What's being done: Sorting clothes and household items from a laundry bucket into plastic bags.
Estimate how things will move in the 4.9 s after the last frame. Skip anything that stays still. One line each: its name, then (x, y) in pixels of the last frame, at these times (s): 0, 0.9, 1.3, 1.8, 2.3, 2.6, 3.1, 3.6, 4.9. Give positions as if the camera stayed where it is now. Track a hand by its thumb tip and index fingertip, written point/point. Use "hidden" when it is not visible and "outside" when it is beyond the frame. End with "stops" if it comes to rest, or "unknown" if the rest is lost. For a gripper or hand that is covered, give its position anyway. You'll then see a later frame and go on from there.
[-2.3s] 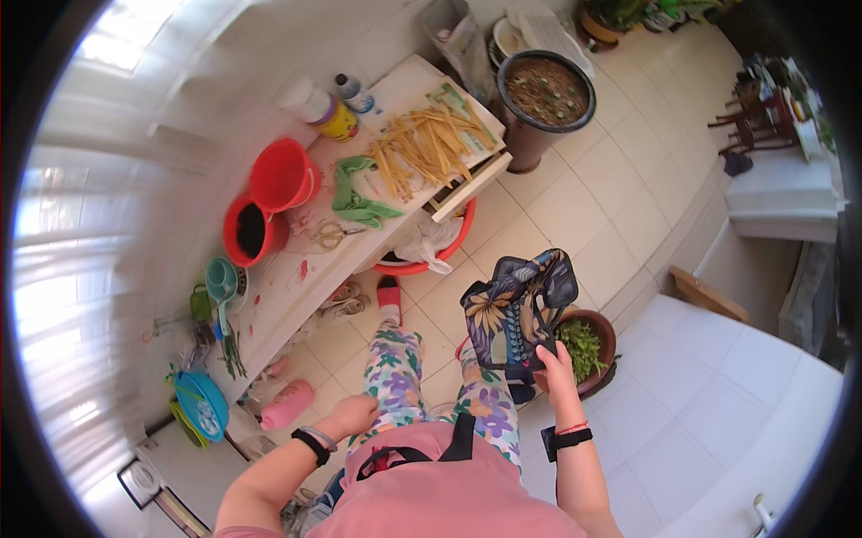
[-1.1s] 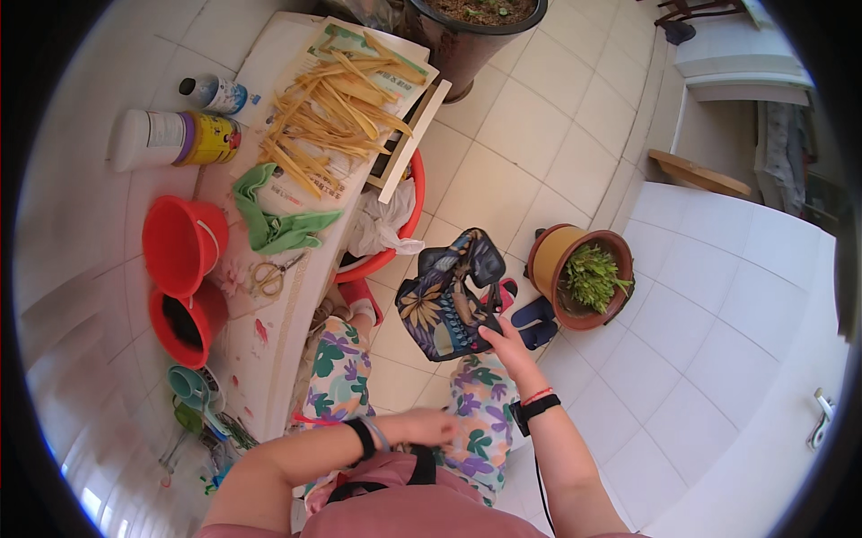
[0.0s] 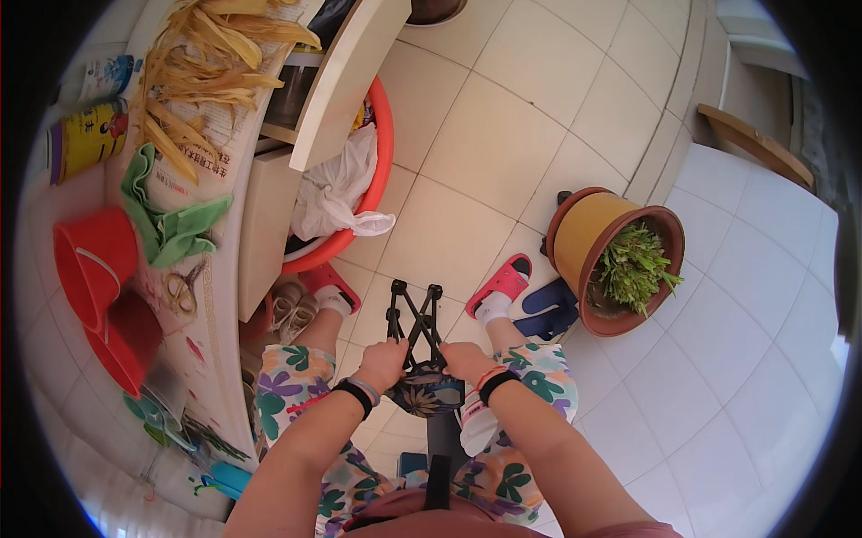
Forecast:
floral folding stool: (420, 366) (425, 360) (418, 351) (418, 351) (388, 338) (390, 339) (407, 342) stops
cream wooden drawer: (339, 74) (339, 74) (339, 74) (339, 74) (339, 74) (339, 74) (339, 74) (329, 81) (318, 79)
large red laundry basin: (334, 186) (334, 186) (334, 186) (334, 186) (334, 186) (334, 186) (334, 186) (334, 186) (373, 193)
left hand: (402, 374)/(398, 351) (406, 350)/(394, 332) (410, 281)/(407, 262) (385, 274)/(386, 262) (323, 299)/(329, 280) (259, 283)/(265, 265) (235, 322)/(236, 303) (237, 338)/(236, 324) (277, 259)/(275, 248)
right hand: (445, 371)/(447, 354) (456, 328)/(461, 323) (450, 239)/(465, 228) (418, 238)/(430, 221) (386, 335)/(400, 324) (389, 348)/(397, 341) (395, 234)/(401, 234) (318, 139)/(323, 112) (456, 198)/(453, 201)

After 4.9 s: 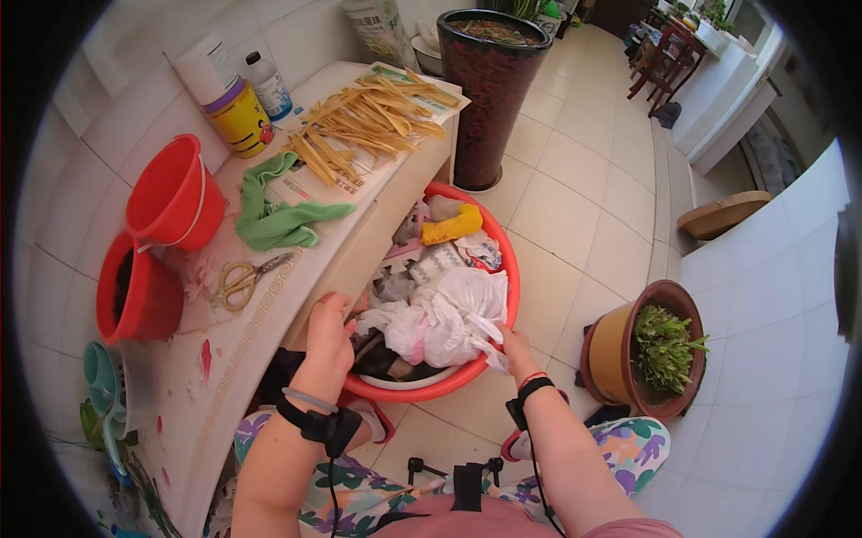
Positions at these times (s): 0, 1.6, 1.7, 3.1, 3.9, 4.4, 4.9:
large red laundry basin: (431, 296) (456, 332) stops
orange-edged cloths in clear plastic bag: hidden (459, 295) (457, 297) (426, 306) (447, 334) (432, 317) (443, 306)
left hand: (347, 299)/(345, 293) (413, 309)/(398, 284) (424, 314)/(408, 287) (375, 295)/(384, 284) (404, 295)/(430, 296) (405, 305)/(411, 285) (400, 303)/(366, 274)
right hand: (497, 322)/(491, 332) (473, 348)/(480, 344) (474, 353)/(480, 350) (510, 392)/(500, 383) (484, 317)/(478, 303) (444, 389)/(439, 365) (525, 318)/(514, 307)

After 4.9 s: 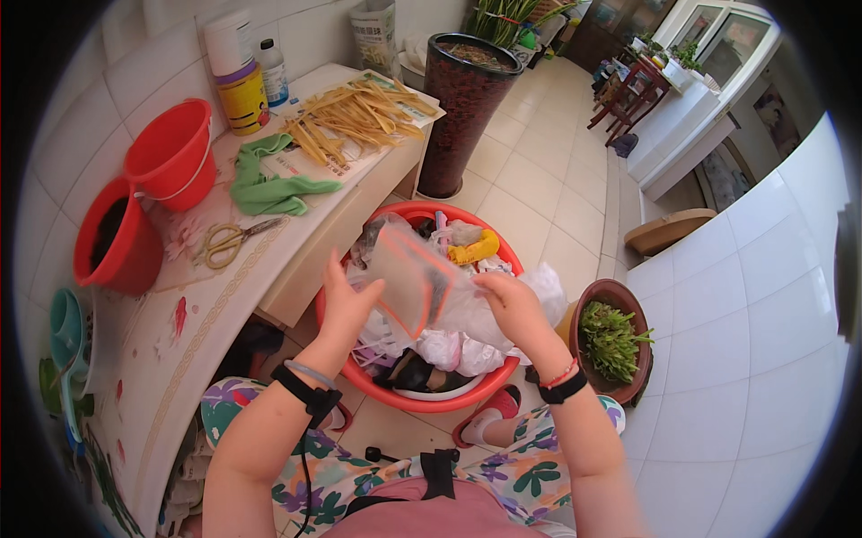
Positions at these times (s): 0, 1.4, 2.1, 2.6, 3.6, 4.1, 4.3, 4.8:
orange-edged cloths in clear plastic bag: (415, 280) (429, 285) (421, 295) (422, 320) (408, 308) (420, 295) (418, 298) (425, 308)
left hand: (376, 276)/(346, 249) (416, 268)/(417, 268) (447, 313)/(442, 284) (435, 319)/(438, 316) (407, 302)/(422, 279) (411, 290)/(417, 263) (412, 285)/(416, 263) (417, 303)/(432, 282)
right hand: (486, 293)/(477, 283) (467, 276)/(461, 257) (442, 268)/(435, 250) (494, 257)/(525, 216) (473, 263)/(456, 237) (443, 281)/(439, 260) (445, 261)/(434, 251) (459, 233)/(451, 212)

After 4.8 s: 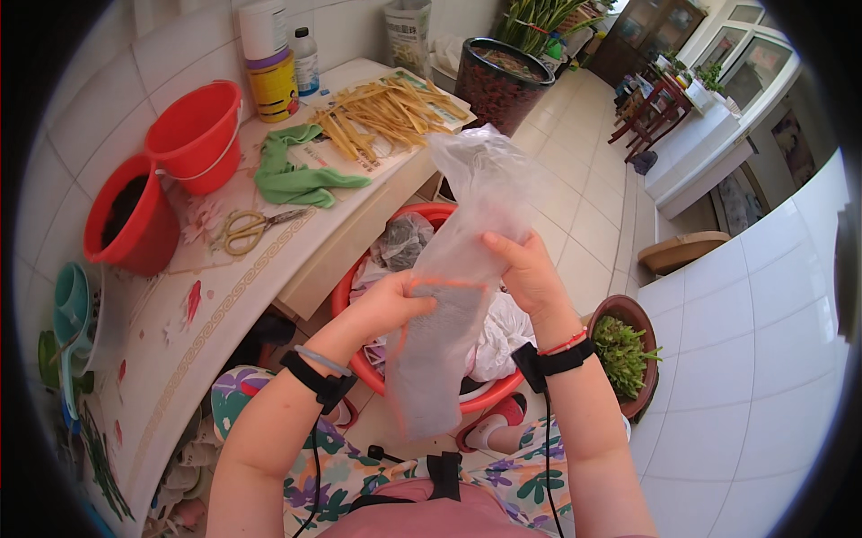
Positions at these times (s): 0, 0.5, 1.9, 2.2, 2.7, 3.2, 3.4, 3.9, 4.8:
orange-edged cloths in clear plastic bag: (444, 312) (423, 324) (445, 248) (458, 262) (442, 273) (429, 310) (428, 329) (462, 284) (181, 238)
left hand: (437, 306)/(452, 286) (404, 260)/(420, 258) (434, 282)/(411, 225) (436, 281)/(421, 257) (441, 282)/(432, 260) (434, 327)/(430, 286) (431, 320)/(432, 300) (449, 308)/(429, 264) (156, 303)/(146, 243)
right hand: (485, 240)/(477, 218) (472, 327)/(434, 303) (444, 290)/(440, 275) (484, 284)/(459, 272) (456, 304)/(452, 282) (429, 334)/(436, 300) (445, 329)/(476, 280) (488, 291)/(486, 283) (425, 348)/(427, 335)

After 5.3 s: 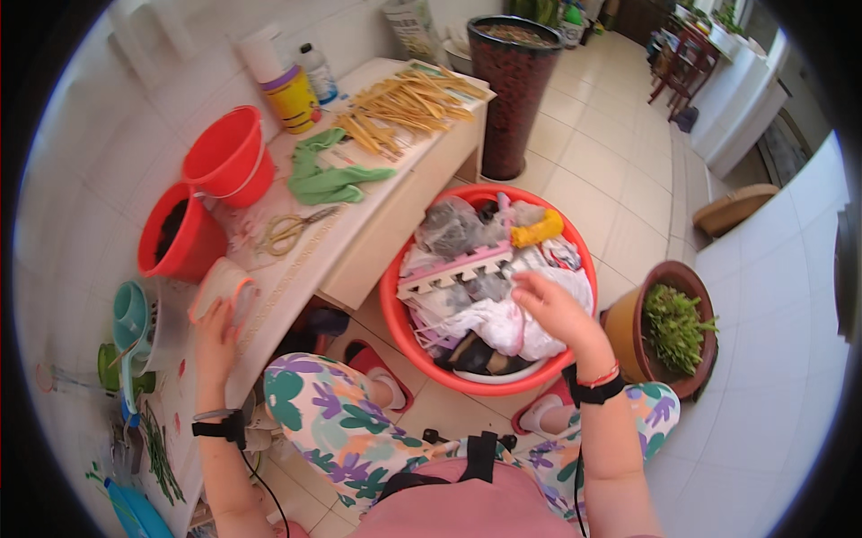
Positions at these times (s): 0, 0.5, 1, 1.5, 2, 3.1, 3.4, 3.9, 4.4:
knotted plastic bag of gray scourers: (450, 226) (450, 226) (450, 226) (443, 218) (465, 221) (464, 286) (474, 282) (308, 221) (281, 231)
left hand: (229, 333)/(225, 303) (225, 314)/(213, 286) (485, 358)/(489, 336) (470, 349)/(485, 324) (482, 333)/(481, 316) (450, 289)/(449, 275) (464, 301)/(451, 272) (444, 324)/(442, 303) (359, 268)/(350, 239)
right hand: (516, 297)/(516, 281) (550, 286)/(549, 278) (478, 301)/(484, 287) (446, 246)/(468, 217) (488, 238)/(486, 230) (488, 336)/(501, 295) (501, 315)/(524, 267) (355, 238)/(347, 199) (334, 275)/(322, 242)

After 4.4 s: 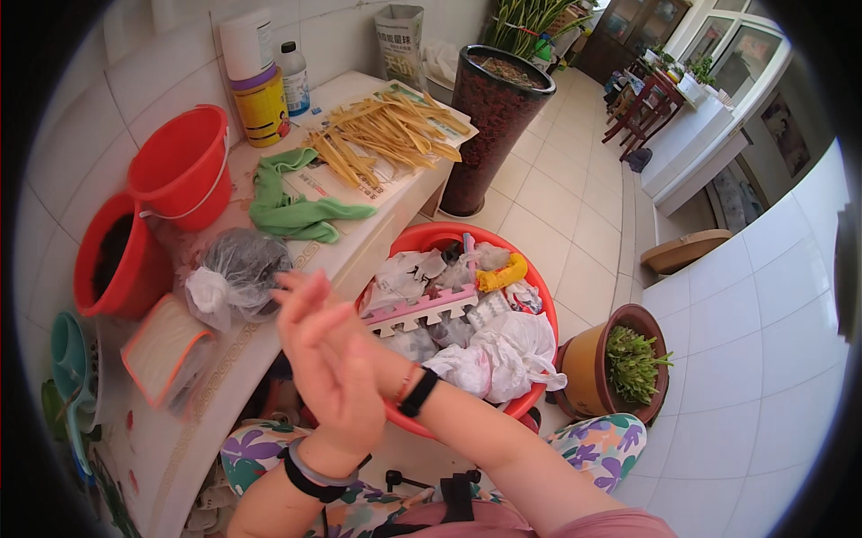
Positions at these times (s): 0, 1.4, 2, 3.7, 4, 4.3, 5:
white and pink notched plastic dividers: (422, 311) (373, 291) (395, 302) (400, 278) (402, 260) (384, 255) (353, 250)
white notched plastic divider: hidden (459, 316) (451, 287) (440, 274) (443, 276) (422, 279) (391, 272)
blue and purple notched plastic dividers: (469, 254) (469, 254) (469, 254) (520, 247) (536, 258) (530, 277) (486, 296)
left hand: (366, 348)/(355, 313) (422, 330)/(408, 314) (433, 336)/(420, 320) (436, 326)/(418, 308) (436, 322)/(416, 300) (417, 316)/(397, 296) (391, 311)/(371, 283)
right hand: (298, 327)/(286, 289) (426, 357)/(415, 345) (472, 327)/(465, 326) (527, 249)/(530, 233) (561, 252)/(562, 234) (561, 258)/(563, 237) (472, 300)/(496, 275)

